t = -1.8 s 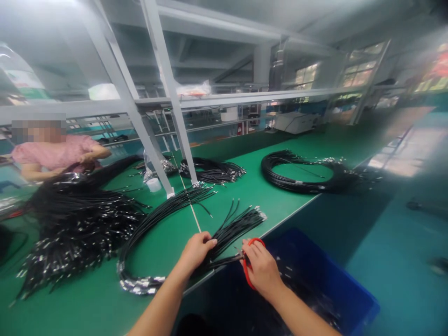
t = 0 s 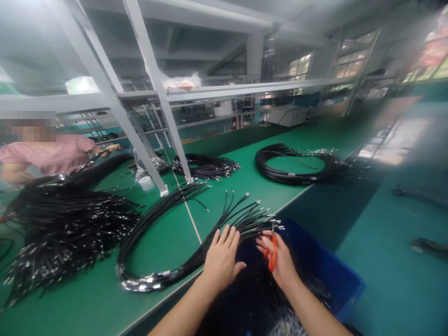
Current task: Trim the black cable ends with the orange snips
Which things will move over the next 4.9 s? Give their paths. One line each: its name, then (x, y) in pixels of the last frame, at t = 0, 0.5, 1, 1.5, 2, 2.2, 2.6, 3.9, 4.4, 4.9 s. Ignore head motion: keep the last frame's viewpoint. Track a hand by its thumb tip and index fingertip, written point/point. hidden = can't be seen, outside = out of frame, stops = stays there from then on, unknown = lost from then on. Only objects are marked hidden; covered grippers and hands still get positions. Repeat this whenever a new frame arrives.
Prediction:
orange-handled snips: (272, 250) (281, 247) (281, 251) (309, 261) (331, 305) (333, 309) (343, 300) (326, 289) (326, 292) (316, 297)
bundle of black cables with white labels: (146, 282) (145, 282) (143, 282) (144, 281) (145, 281) (145, 280) (150, 280) (153, 273) stops
single black cable: hidden hidden hidden hidden hidden hidden (262, 246) (247, 285) stops
left hand: (244, 264)/(242, 234) (243, 264)/(242, 234) (213, 227)/(210, 224) (245, 244)/(246, 243) (245, 241)/(245, 244) (246, 240)/(248, 241) (256, 249)/(261, 244) (297, 283)/(292, 289) (296, 286)/(293, 294) (293, 284)/(290, 284)
right hand: (265, 234)/(262, 229) (272, 230)/(269, 226) (271, 236)/(270, 234) (293, 245)/(292, 243) (313, 278)/(309, 272) (314, 284)/(310, 276) (321, 289)/(318, 279) (302, 268)/(308, 257) (301, 269)/(307, 260) (295, 276)/(300, 270)

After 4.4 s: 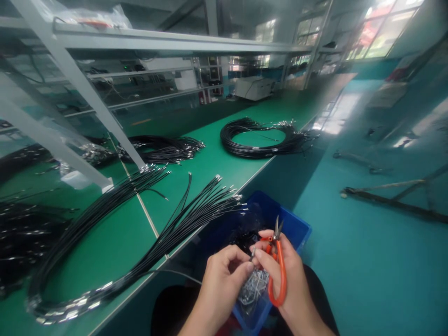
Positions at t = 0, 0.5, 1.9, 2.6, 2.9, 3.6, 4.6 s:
orange-handled snips: (277, 262) (269, 269) (265, 259) (254, 269) (250, 269) (262, 271) (257, 282)
single black cable: (203, 283) (203, 281) (187, 279) (187, 280) (185, 278) (191, 276) (183, 278)
left hand: (252, 263)/(249, 272) (249, 263)/(247, 263) (238, 262)/(236, 272) (237, 262)/(233, 273) (233, 257)/(230, 267) (238, 264)/(241, 271) (229, 253)/(226, 261)
right hand: (256, 246)/(262, 235) (250, 255)/(257, 246) (243, 241)/(248, 235) (240, 253)/(241, 243) (241, 256)/(240, 250) (245, 251)/(250, 241) (247, 264)/(247, 247)

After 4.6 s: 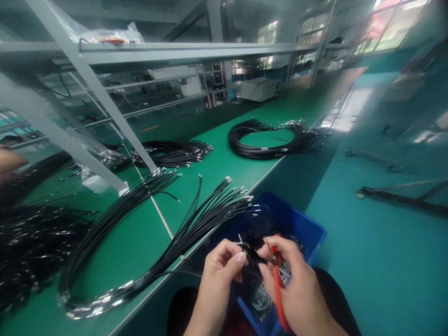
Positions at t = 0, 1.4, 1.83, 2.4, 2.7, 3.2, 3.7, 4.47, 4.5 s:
orange-handled snips: (277, 283) (275, 289) (279, 285) (281, 266) (277, 265) (281, 265) (287, 266) (282, 285) (282, 286)
single black cable: (202, 276) (207, 269) (209, 268) (212, 272) (209, 274) (209, 273) (204, 275) (197, 273) (197, 273)
left hand: (246, 253)/(243, 261) (249, 250)/(249, 252) (253, 251)/(252, 256) (258, 256)/(258, 265) (258, 261)/(256, 270) (257, 260)/(255, 268) (249, 256)/(250, 265) (245, 262)/(246, 271) (245, 261)/(246, 270)
right hand: (264, 265)/(264, 246) (255, 293)/(257, 283) (252, 278)/(255, 277) (263, 251)/(270, 234) (259, 248)/(264, 237) (258, 250)/(264, 233) (263, 254)/(265, 239) (265, 296)/(253, 290) (266, 302)/(255, 293)

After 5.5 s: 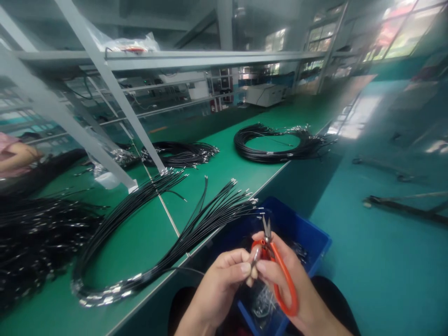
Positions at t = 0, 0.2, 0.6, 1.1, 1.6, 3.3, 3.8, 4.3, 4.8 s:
orange-handled snips: (277, 264) (276, 263) (276, 267) (296, 287) (289, 289) hidden hidden (315, 273) (333, 261)
single black cable: (203, 273) (203, 274) (208, 274) (199, 273) (200, 272) (214, 261) (223, 266) (226, 273) hidden
single black cable: hidden hidden hidden hidden hidden hidden hidden (196, 243) (222, 249)
left hand: (254, 267)/(255, 277) (252, 267)/(253, 277) (257, 262)/(258, 274) (246, 257)/(249, 268) (250, 260)/(252, 269) (255, 259)/(257, 265) (270, 271)/(270, 277) (198, 239)/(201, 244) (266, 248)/(273, 247)
right hand: (258, 262)/(258, 238) (254, 262)/(256, 240) (256, 256)/(264, 239) (279, 295)/(263, 279) (274, 287)/(262, 288) unknown

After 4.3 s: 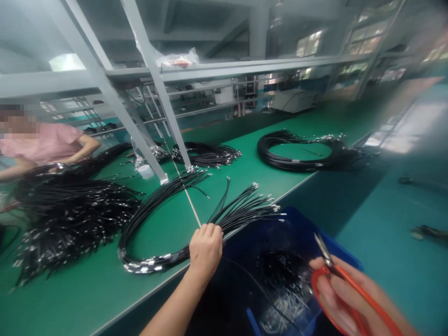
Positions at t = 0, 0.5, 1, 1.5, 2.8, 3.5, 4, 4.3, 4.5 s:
orange-handled snips: (343, 285) (365, 278) (345, 279) (331, 274) (314, 271) (321, 271) (300, 272) (304, 295) (302, 290)
single black cable: (217, 235) (244, 243) (252, 257) (251, 258) (232, 256) (239, 257) (238, 257) (232, 254) (235, 252)
left hand: (220, 232)/(221, 237) (289, 252)/(296, 252) (303, 267)/(305, 275) (303, 267)/(301, 276) (276, 257)/(283, 256) (287, 261)/(282, 269) (285, 260)/(280, 266) (274, 247)/(272, 250) (280, 250)/(277, 251)
right hand: (332, 276)/(319, 263) (341, 253)/(343, 248) (319, 257)/(326, 246) (312, 257)/(315, 247) (296, 252)/(299, 245) (299, 251)/(307, 240) (298, 265)/(290, 253) (286, 290)/(286, 273) (281, 287)/(279, 282)

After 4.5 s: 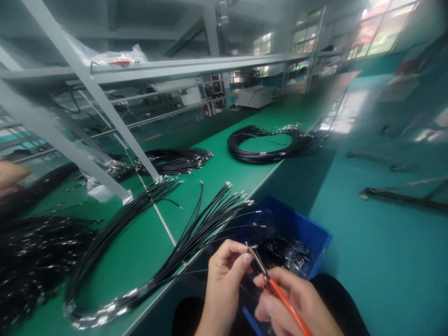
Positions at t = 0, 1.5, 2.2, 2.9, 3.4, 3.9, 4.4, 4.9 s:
orange-handled snips: (277, 291) (298, 285) (300, 275) (298, 275) (289, 284) (292, 273) (280, 291) (296, 294)
single black cable: (206, 271) (214, 267) (219, 266) (217, 271) (214, 275) (216, 272) (210, 275) (201, 275)
left hand: (252, 254)/(250, 255) (259, 256)/(265, 259) (265, 263)/(270, 275) (266, 263)/(262, 273) (265, 262)/(259, 270) (263, 263)/(262, 274) (257, 257)/(256, 267) (250, 257)/(250, 264)
right hand: (255, 296)/(255, 289) (273, 284)/(278, 267) (273, 254)/(281, 243) (275, 255)/(281, 241) (270, 262)/(273, 247) (269, 253)/(277, 241) (270, 272)/(270, 252) (284, 301)/(267, 290)

